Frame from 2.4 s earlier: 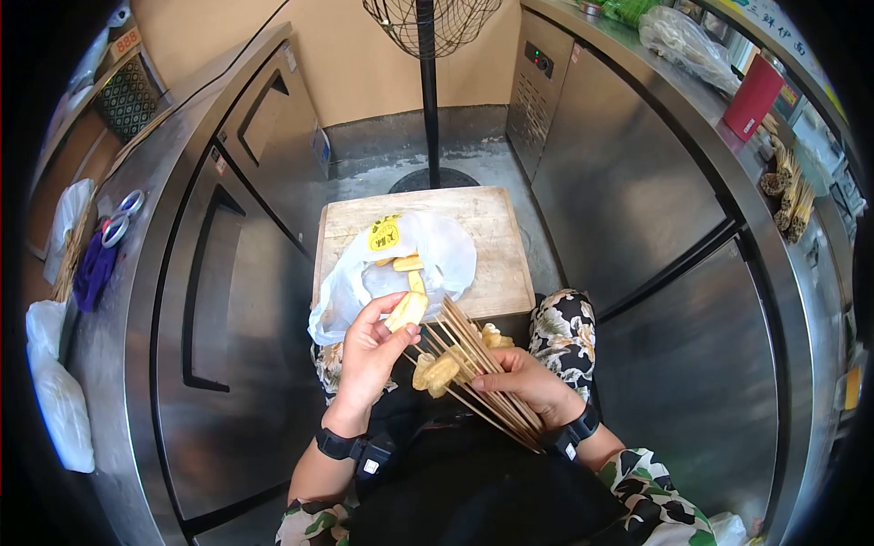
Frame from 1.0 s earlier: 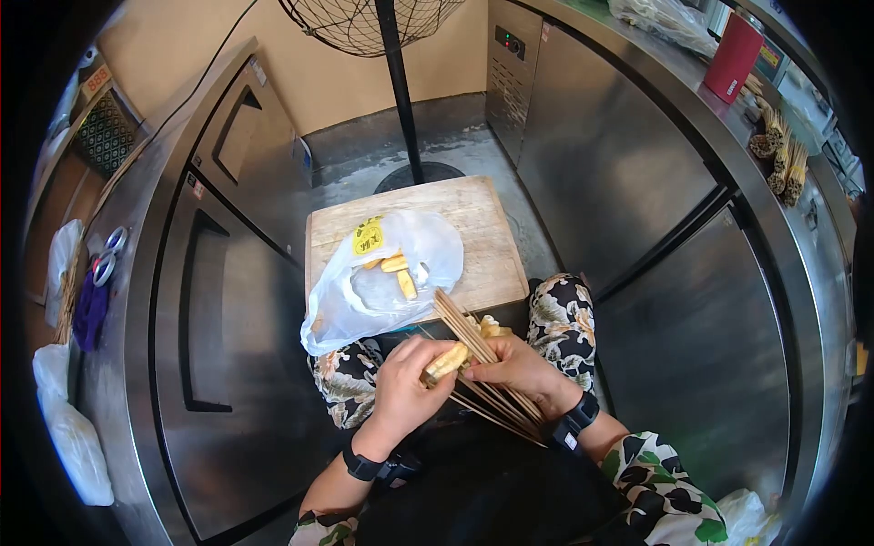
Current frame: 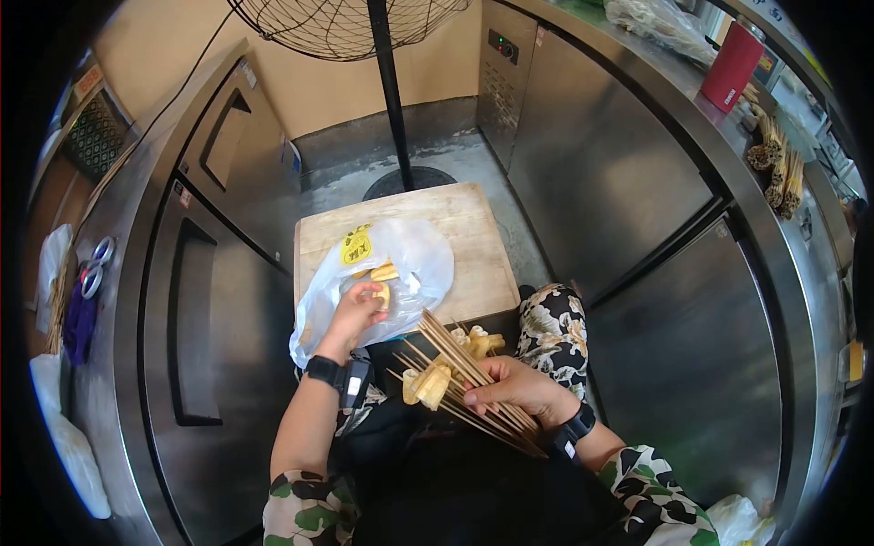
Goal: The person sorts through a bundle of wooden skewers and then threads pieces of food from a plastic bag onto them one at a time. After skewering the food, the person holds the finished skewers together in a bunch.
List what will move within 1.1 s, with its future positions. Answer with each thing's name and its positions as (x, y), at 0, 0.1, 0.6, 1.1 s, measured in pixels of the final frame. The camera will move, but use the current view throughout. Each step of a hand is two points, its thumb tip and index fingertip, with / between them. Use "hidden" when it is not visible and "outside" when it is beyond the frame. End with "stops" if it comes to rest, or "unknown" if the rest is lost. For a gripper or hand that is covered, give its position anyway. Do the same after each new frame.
yellow rolled food piece: (381, 295) (378, 296) (392, 333) (393, 323)
left hand: (383, 301)/(381, 289) (370, 306)/(369, 291) (382, 350)/(383, 319) (390, 342)/(383, 309)

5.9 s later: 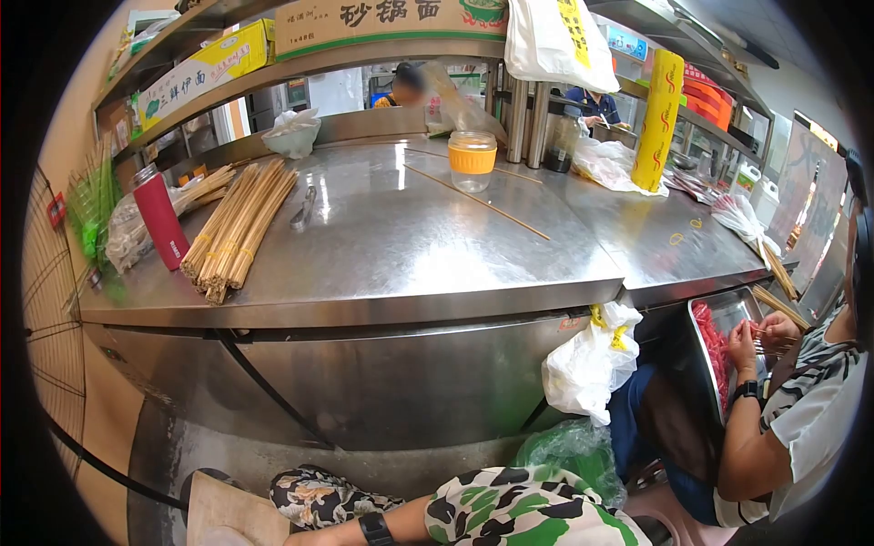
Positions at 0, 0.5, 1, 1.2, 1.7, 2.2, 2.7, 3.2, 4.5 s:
bundle of bare wooden skewers: hidden hidden outside outside (315, 542) (328, 543) (329, 540) (337, 541) outside

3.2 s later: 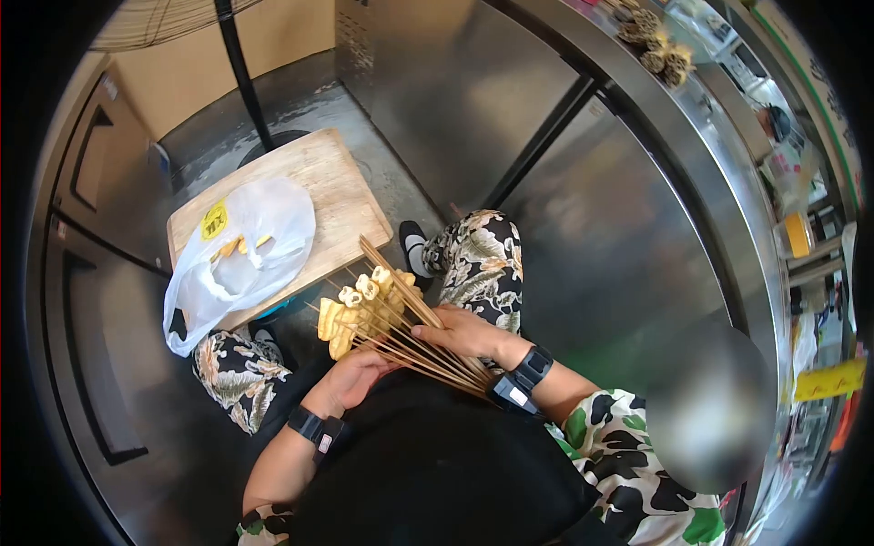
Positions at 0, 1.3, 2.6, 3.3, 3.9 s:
bundle of bare wooden skewers: (426, 315) (407, 322) (414, 309) (414, 268) (326, 207)
bunch of skewers with yellow food pieces: (393, 341) (380, 340) (390, 321) (370, 287) (282, 210)
left hand: (387, 360)/(404, 342) (389, 353)/(398, 344) (401, 338)/(415, 308) (400, 328)/(416, 276) (226, 249)/(284, 189)
right hand: (416, 330)/(419, 324) (404, 342)/(399, 340) (433, 342)/(425, 337) (454, 339)/(433, 318) (327, 279)/(324, 243)

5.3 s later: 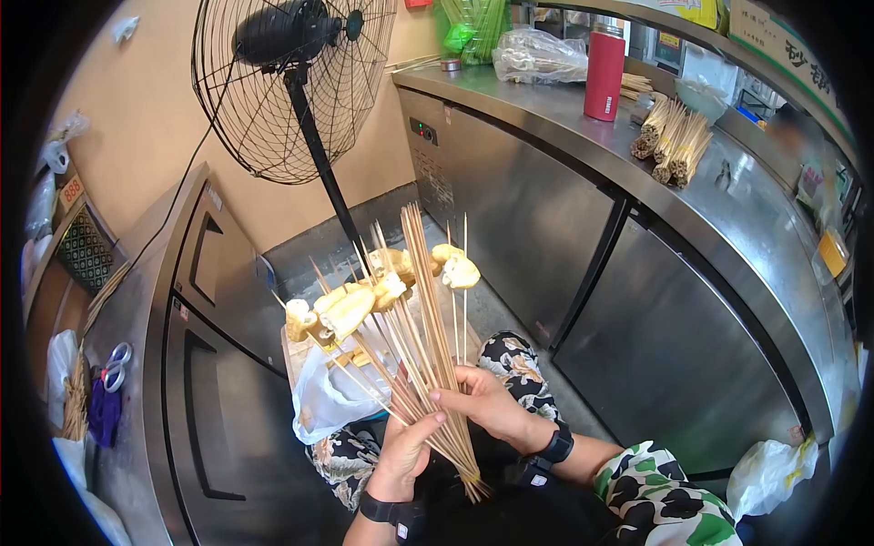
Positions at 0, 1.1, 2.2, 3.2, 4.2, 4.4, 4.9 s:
bundle of bare wooden skewers: (440, 348) (455, 337) (439, 346) (437, 344) (456, 338) (460, 338) (471, 337)
left hand: (442, 417)/(409, 366) (429, 428)/(400, 361) (428, 431)/(413, 375) (437, 424)/(439, 381) (432, 422)/(432, 394) (436, 417)/(434, 393) (451, 420)/(437, 392)
right hand: (433, 396)/(424, 384) (437, 395)/(428, 372) (432, 403)/(428, 395) (438, 406)/(440, 401) (436, 404)/(436, 397) (440, 398)/(439, 388) (445, 377)/(442, 373)

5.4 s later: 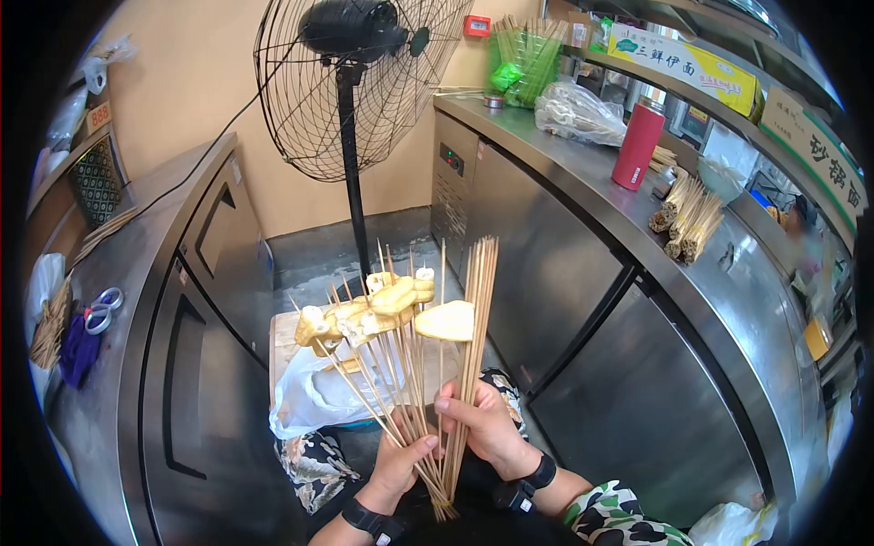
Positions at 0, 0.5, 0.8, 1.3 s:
right hand: (439, 400)/(440, 397) (462, 332)/(449, 338) (457, 318)/(445, 328) (453, 364)/(451, 377)

